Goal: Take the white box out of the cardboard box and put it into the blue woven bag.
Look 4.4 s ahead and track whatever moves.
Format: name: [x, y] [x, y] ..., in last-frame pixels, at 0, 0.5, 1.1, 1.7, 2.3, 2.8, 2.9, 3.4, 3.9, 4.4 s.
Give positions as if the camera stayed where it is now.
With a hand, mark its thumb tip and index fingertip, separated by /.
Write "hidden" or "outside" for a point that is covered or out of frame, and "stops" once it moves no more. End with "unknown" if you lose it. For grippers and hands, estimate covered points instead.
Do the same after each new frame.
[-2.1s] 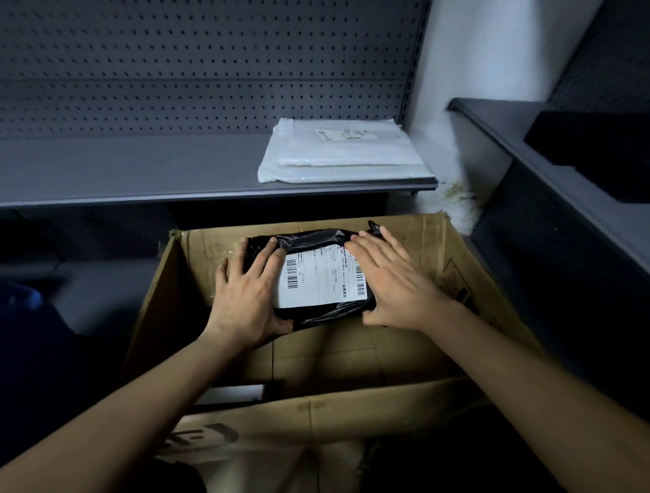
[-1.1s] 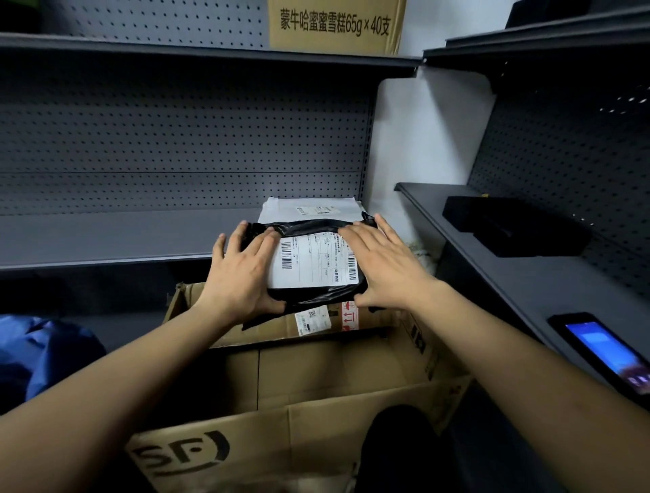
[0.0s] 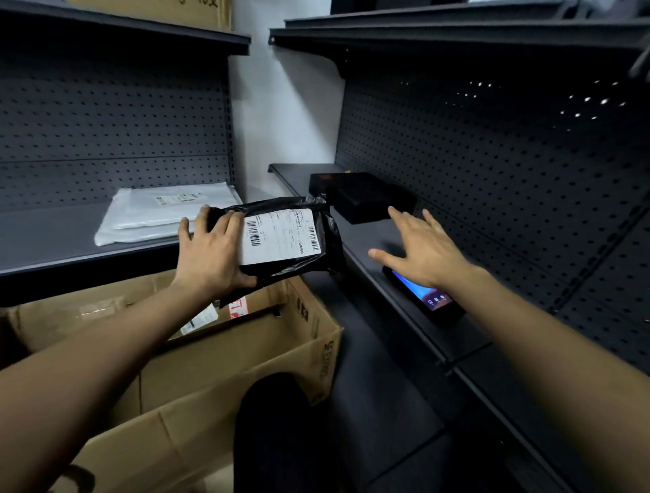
black plastic-wrapped parcel with white label: [278, 240] [289, 246] [285, 248] [287, 246] [283, 248] [283, 249] [286, 249] [285, 247] [285, 246] [296, 249]
black handheld scanner with lit screen: [425, 293] [413, 281] [412, 279] [381, 265] [351, 276] [380, 267] [393, 266] [421, 280] [416, 279] [415, 280]
left hand: [258, 284]/[239, 219] [265, 290]/[249, 225] [262, 289]/[247, 223] [264, 285]/[248, 218] [265, 287]/[245, 223] [264, 289]/[243, 225] [266, 288]/[245, 225] [262, 288]/[241, 224] [259, 290]/[243, 224] [266, 293]/[253, 223]
right hand: [373, 249]/[395, 205] [395, 284]/[429, 263] [397, 287]/[431, 287] [359, 274]/[402, 277] [327, 292]/[380, 279] [357, 276]/[406, 270] [369, 273]/[415, 269] [406, 287]/[438, 283] [393, 274]/[415, 243] [341, 287]/[350, 207]

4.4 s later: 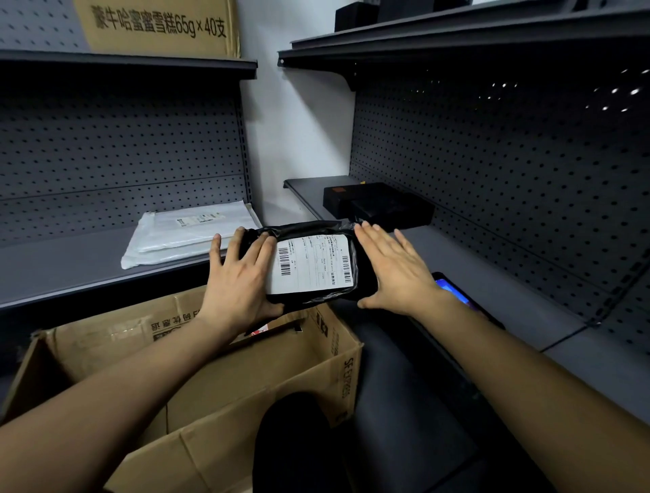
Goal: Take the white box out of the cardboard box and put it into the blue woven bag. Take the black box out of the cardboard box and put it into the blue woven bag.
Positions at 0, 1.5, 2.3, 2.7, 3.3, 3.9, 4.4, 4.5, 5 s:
black plastic-wrapped parcel with white label: [309, 266] [152, 272] outside outside outside outside stops
left hand: [280, 312]/[265, 242] [117, 327]/[85, 244] outside outside unknown
right hand: [357, 303]/[362, 221] [210, 298]/[201, 220] outside outside outside outside outside outside outside

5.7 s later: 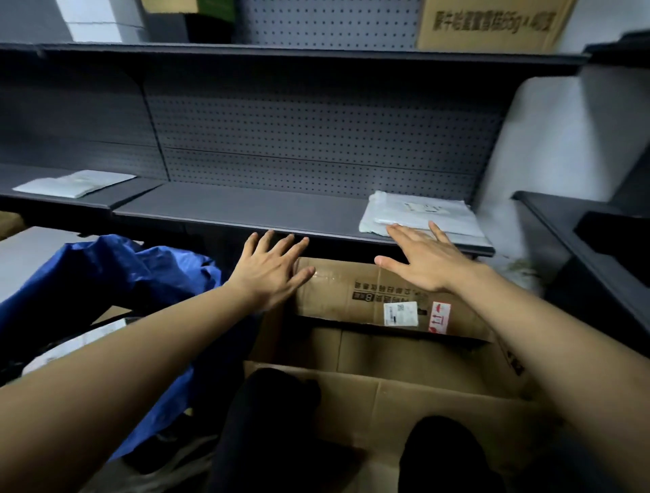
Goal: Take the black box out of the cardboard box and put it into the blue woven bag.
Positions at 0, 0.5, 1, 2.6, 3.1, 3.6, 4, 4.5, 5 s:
small white box with shipping label: hidden hidden [318, 363] [313, 358] [326, 342] [330, 351] [329, 355] [332, 360] [354, 365]
left hand: [312, 266]/[305, 235] [367, 287]/[358, 260] [353, 300]/[349, 277] [313, 337]/[313, 319] [313, 336]/[314, 319] [312, 358]/[321, 341] [304, 375]/[317, 359] [308, 386]/[320, 368] [333, 394]/[344, 374]
right hand: [378, 257]/[388, 223] [411, 285]/[421, 258] [379, 315]/[386, 290] [346, 383]/[323, 376] unknown

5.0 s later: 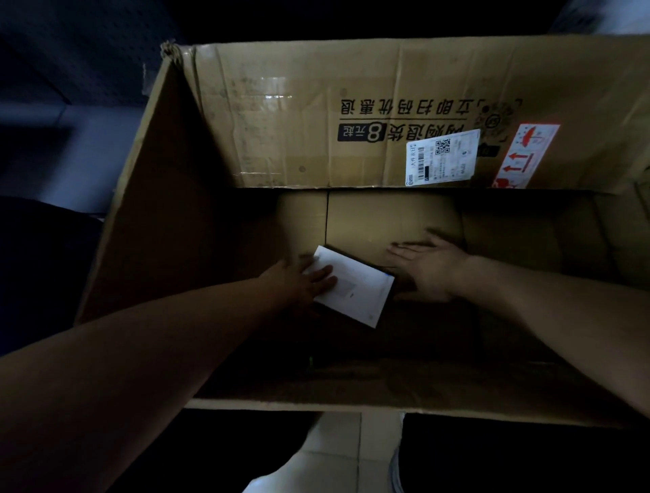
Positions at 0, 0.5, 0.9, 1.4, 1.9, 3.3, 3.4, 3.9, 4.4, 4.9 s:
small white box with shipping label: [348, 286] [364, 274] [370, 266] [377, 261] [378, 256] hidden hidden hidden hidden hidden
left hand: [318, 311]/[334, 274] [349, 304]/[351, 259] [342, 288]/[348, 234] [347, 275]/[340, 233] [347, 264]/[345, 225] [359, 275]/[381, 94] [365, 286]/[397, 88] unknown
right hand: [393, 295]/[383, 248] [392, 313]/[387, 247] [391, 300]/[389, 243] [404, 259]/[400, 254] [402, 261]/[392, 237] [510, 317]/[583, 90] [526, 317]/[606, 91] unknown

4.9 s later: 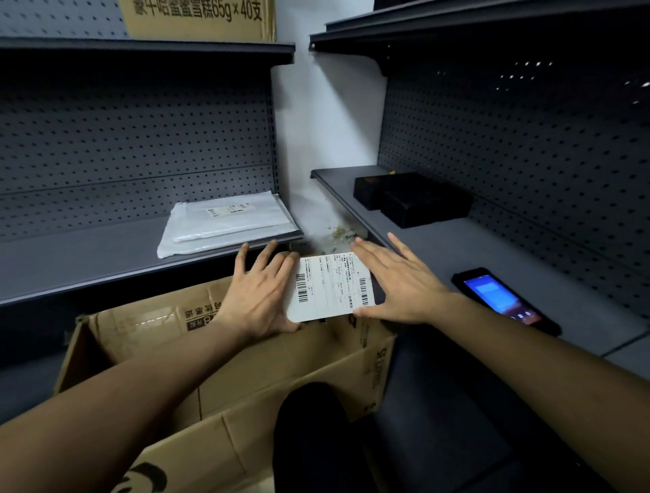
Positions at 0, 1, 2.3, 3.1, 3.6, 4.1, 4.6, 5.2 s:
black handheld scanner with lit screen: [504, 301] [490, 295] [383, 322] [481, 285] [509, 305] [509, 305] [509, 305] hidden
small white box with shipping label: [329, 287] [326, 278] [314, 281] [324, 294] [331, 290] [302, 300] [195, 301] outside
left hand: [304, 327]/[290, 254] [315, 322]/[286, 251] [294, 324]/[276, 252] [309, 335]/[288, 263] [316, 334]/[292, 258] [281, 351]/[261, 268] [159, 365]/[124, 275] outside
right hand: [355, 302]/[360, 238] [469, 297]/[513, 301] [362, 331]/[410, 312] [463, 294]/[503, 283] [407, 314]/[422, 247] [333, 329]/[326, 259] [225, 331]/[210, 250] outside

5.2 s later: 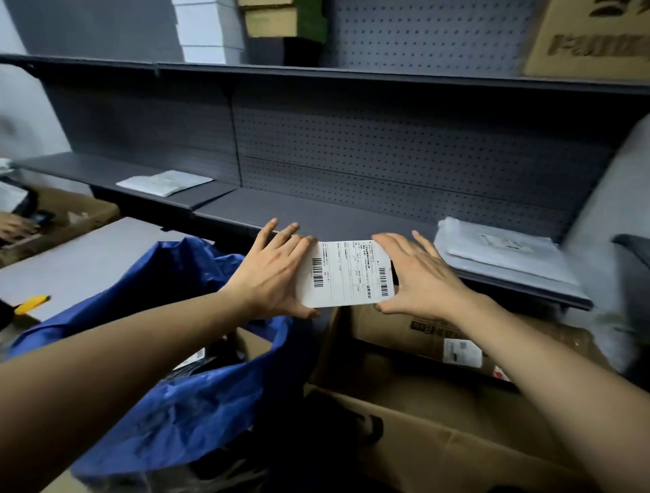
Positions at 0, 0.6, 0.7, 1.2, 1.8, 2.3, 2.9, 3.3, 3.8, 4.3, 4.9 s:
small white box with shipping label: [345, 273] [216, 281] [206, 289] [220, 329] [229, 345] [229, 345] [229, 345] [229, 345] [229, 345] hidden hidden
left hand: [314, 317]/[300, 244] [193, 327]/[171, 261] [185, 333]/[163, 269] [195, 367]/[182, 306] [203, 333]/[191, 285] [268, 310]/[258, 261] [398, 325]/[392, 269] [431, 329]/[425, 280] [421, 330]/[414, 293] [397, 349]/[391, 316] [379, 405]/[383, 374]
right hand: [369, 305]/[366, 237] [248, 306]/[233, 245] [240, 313]/[224, 254] [249, 346]/[240, 300] [242, 328]/[245, 276] [315, 305]/[323, 256] [455, 320]/[466, 273] [480, 330]/[490, 286] [450, 334]/[455, 299] [421, 361]/[425, 330] [401, 398]/[399, 367]

